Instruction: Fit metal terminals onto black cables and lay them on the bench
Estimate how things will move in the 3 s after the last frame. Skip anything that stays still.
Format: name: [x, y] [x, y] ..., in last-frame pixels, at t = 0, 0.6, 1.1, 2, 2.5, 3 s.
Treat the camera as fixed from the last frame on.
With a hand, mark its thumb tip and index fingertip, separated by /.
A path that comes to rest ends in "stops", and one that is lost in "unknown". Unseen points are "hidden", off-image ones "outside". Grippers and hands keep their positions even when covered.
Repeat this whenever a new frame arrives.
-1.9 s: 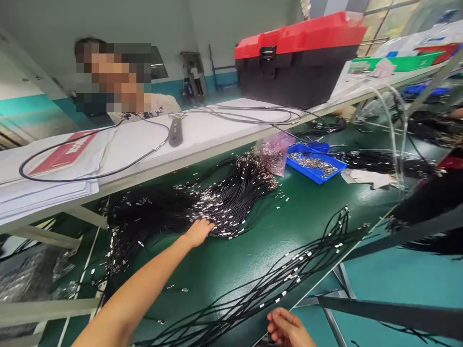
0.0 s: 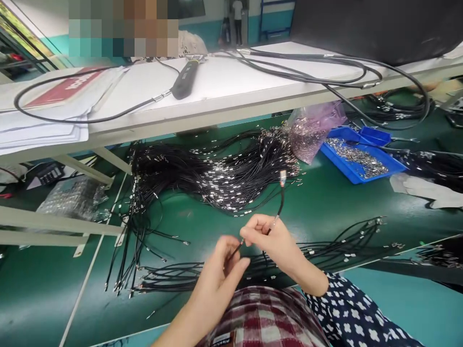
black cable with metal terminals: [236, 251] [270, 235] [271, 230] [231, 252] [235, 257] [238, 257]
left hand: [244, 258]/[245, 257] [251, 260]/[246, 275] [242, 262]/[238, 277] [239, 233]/[230, 245] [244, 244]/[241, 248] [247, 246]/[245, 248]
right hand: [241, 230]/[248, 239] [244, 245]/[259, 257] [241, 245]/[252, 261] [238, 252]/[235, 258] [239, 253]/[243, 265] [241, 255]/[244, 264]

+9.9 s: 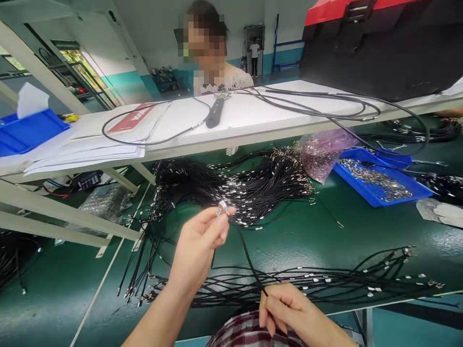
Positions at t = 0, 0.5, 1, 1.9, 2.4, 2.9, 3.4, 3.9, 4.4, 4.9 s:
black cable with metal terminals: [252, 268] [260, 270] [264, 278] [280, 290] [257, 289] hidden hidden hidden hidden hidden
black cable with metal terminals: hidden hidden hidden hidden hidden hidden [253, 257] [280, 267] [294, 280] [261, 280]
left hand: [230, 215]/[235, 209] [258, 249]/[262, 246] [262, 248]/[262, 255] [245, 273]/[262, 255] [95, 278]/[107, 287] [217, 238]/[215, 243] [270, 269]/[269, 275] [273, 283]/[272, 270] [241, 232]/[247, 243] [264, 307]/[269, 307]
right hand: [264, 299]/[262, 330] [260, 264]/[253, 289] [261, 267]/[254, 277] [272, 252]/[266, 261] unknown

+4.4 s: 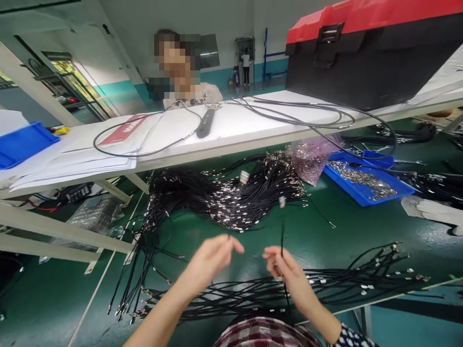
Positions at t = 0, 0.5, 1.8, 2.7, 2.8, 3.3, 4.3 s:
black cable with metal terminals: [284, 281] [253, 284] [254, 256] [240, 266] [242, 266] [240, 273] [250, 280]
left hand: [232, 237]/[239, 248] [256, 311]/[262, 311] [240, 277]/[244, 312] [236, 247]/[238, 260] [236, 248]/[241, 258] [250, 261]/[244, 265] [242, 287]/[249, 260]
right hand: [275, 255]/[264, 250] [267, 244]/[265, 249] [252, 265]/[250, 291] [242, 266]/[237, 271] [245, 265]/[239, 272] [245, 270]/[247, 282] [250, 269]/[244, 274]

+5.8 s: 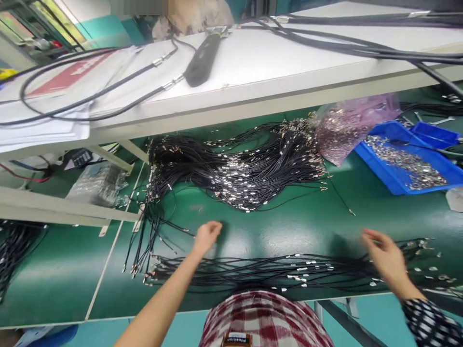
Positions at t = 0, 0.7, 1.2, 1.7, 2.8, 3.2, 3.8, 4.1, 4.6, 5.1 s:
black cable with metal terminals: hidden [249, 219] [261, 252] [278, 270] [225, 331] [190, 321] [285, 278] [297, 279] [299, 279] [300, 275]
left hand: [216, 223]/[216, 226] [230, 216]/[232, 220] [235, 210]/[244, 219] [203, 227]/[209, 230] [215, 346]/[232, 339] [174, 342]/[188, 343] [251, 302]/[254, 288] [257, 303]/[261, 306] [263, 300]/[261, 302] [264, 306]/[266, 318]
right hand: [362, 235]/[359, 235] [264, 218]/[259, 225] [289, 252]/[291, 260] [354, 251]/[352, 245] unknown

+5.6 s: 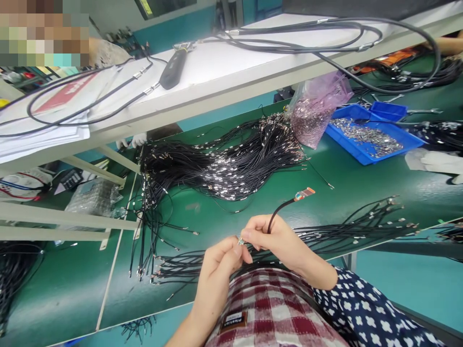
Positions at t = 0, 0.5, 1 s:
black cable with metal terminals: [271, 223] [249, 231] [242, 236]
left hand: [240, 243]/[249, 264] [224, 216]/[227, 205] [239, 217]/[236, 232]
right hand: [241, 233]/[250, 246] [243, 236]/[255, 269] [244, 234]/[240, 243]

